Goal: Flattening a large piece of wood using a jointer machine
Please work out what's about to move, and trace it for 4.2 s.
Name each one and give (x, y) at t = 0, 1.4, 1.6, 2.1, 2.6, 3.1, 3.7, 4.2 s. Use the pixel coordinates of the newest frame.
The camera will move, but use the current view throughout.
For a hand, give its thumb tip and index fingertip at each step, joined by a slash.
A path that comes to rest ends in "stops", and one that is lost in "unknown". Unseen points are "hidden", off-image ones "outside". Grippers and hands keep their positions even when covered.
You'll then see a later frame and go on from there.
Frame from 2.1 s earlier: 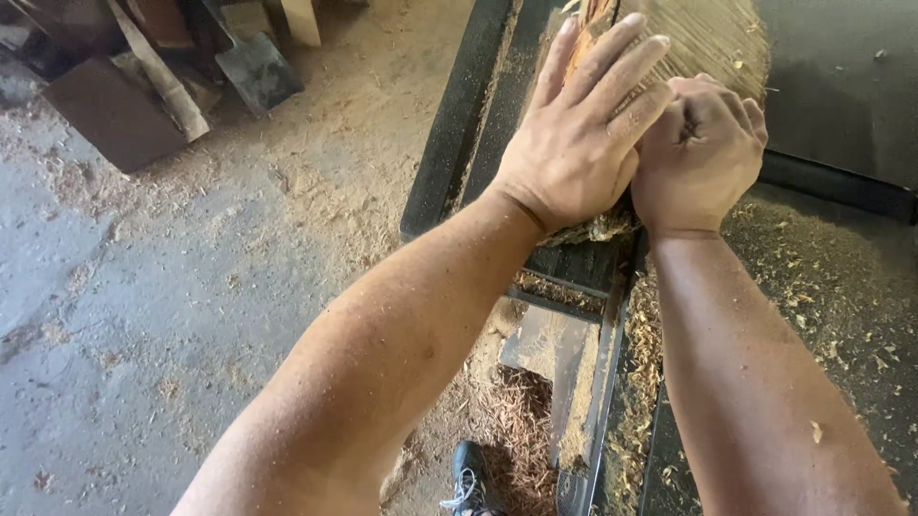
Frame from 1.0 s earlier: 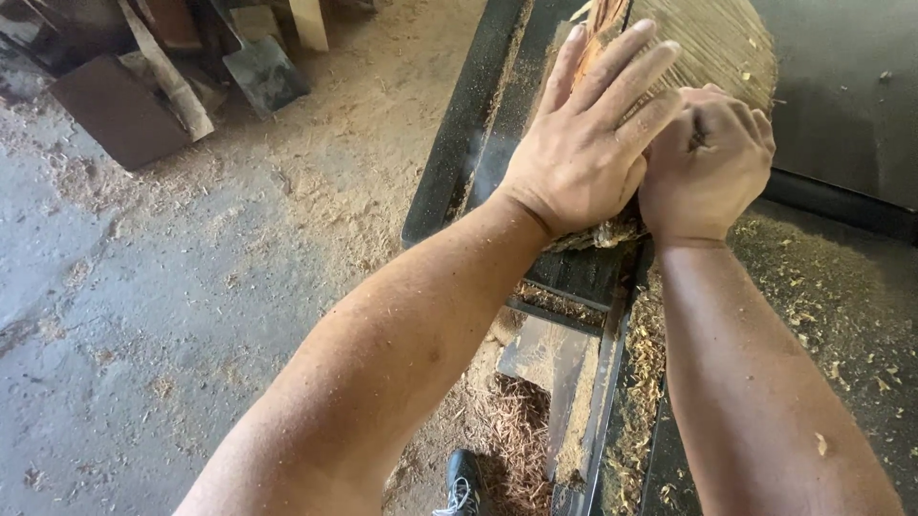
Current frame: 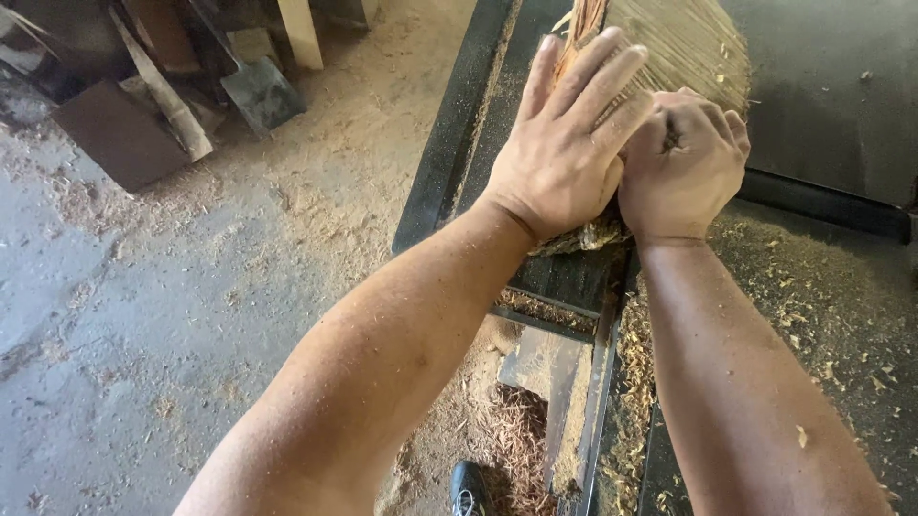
large wedge-shaped chunk of wood: (640, 100) (644, 87) (642, 85) (642, 79) (650, 70) (664, 52) stops
left hand: (610, 145)/(653, 97) (612, 139)/(654, 83) (616, 133)/(653, 81) (616, 133)/(653, 75) (614, 126)/(654, 68) (620, 111)/(674, 33) (618, 111)/(668, 30) (620, 110)/(671, 26)
right hand: (666, 107)/(647, 112) (670, 97)/(652, 98) (667, 97)/(648, 94) (664, 94)/(650, 96) (669, 83)/(654, 90) (665, 73)/(665, 88) (663, 77)/(660, 80) (674, 75)/(662, 72)

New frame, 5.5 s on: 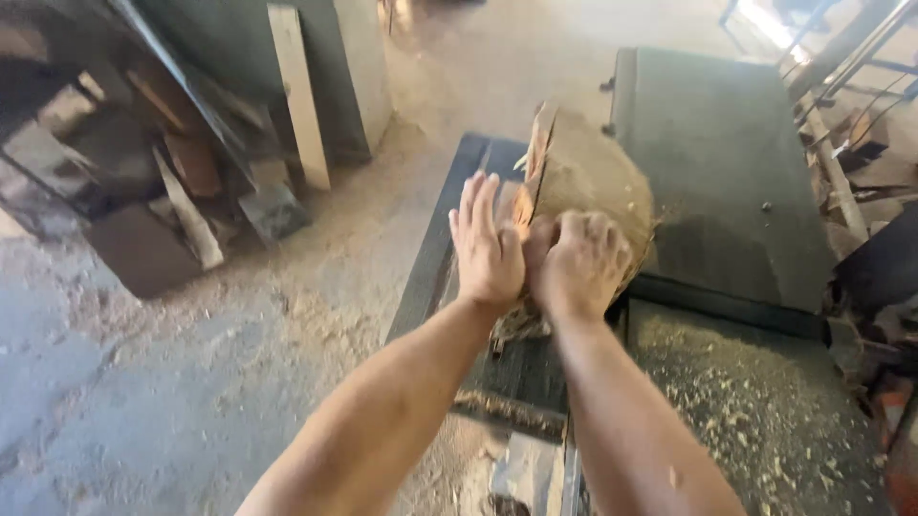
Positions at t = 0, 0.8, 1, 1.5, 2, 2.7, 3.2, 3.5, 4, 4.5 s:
large wedge-shaped chunk of wood: (577, 209) (532, 209) (534, 209) (534, 210) (535, 207) (539, 208) (540, 205) (546, 205) (550, 205) (557, 202)
left hand: (505, 233)/(495, 178) (399, 318)/(397, 322) (394, 317)/(394, 321) (391, 316)/(392, 320) (389, 317)/(390, 321) (389, 317)/(392, 324) (387, 316)/(392, 322) (388, 316)/(394, 321) (385, 315)/(394, 319) (383, 312)/(393, 313)

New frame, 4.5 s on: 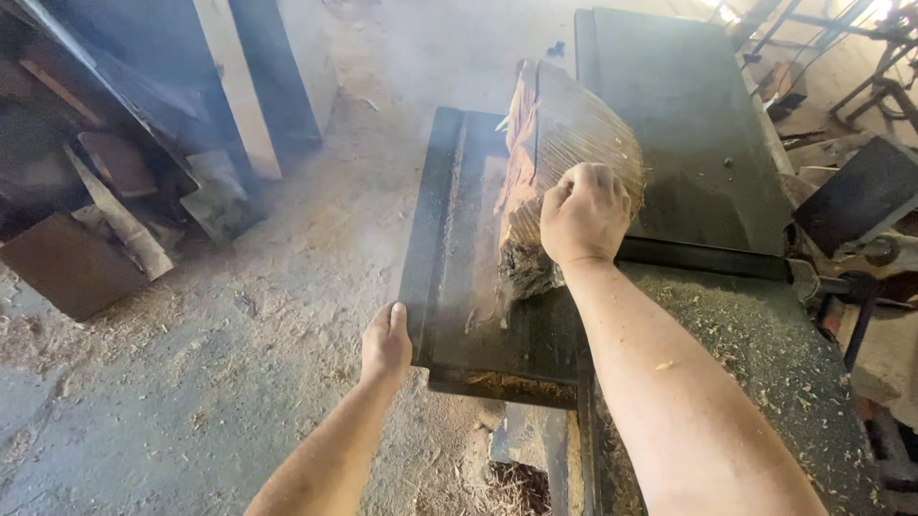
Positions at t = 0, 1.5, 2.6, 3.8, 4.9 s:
large wedge-shaped chunk of wood: (565, 175) (572, 162) (561, 143) (529, 121) (524, 101)
right hand: (564, 190)/(567, 191) (566, 171)/(570, 174) (566, 162)/(564, 163) (551, 142)/(556, 140) (540, 113)/(552, 97)

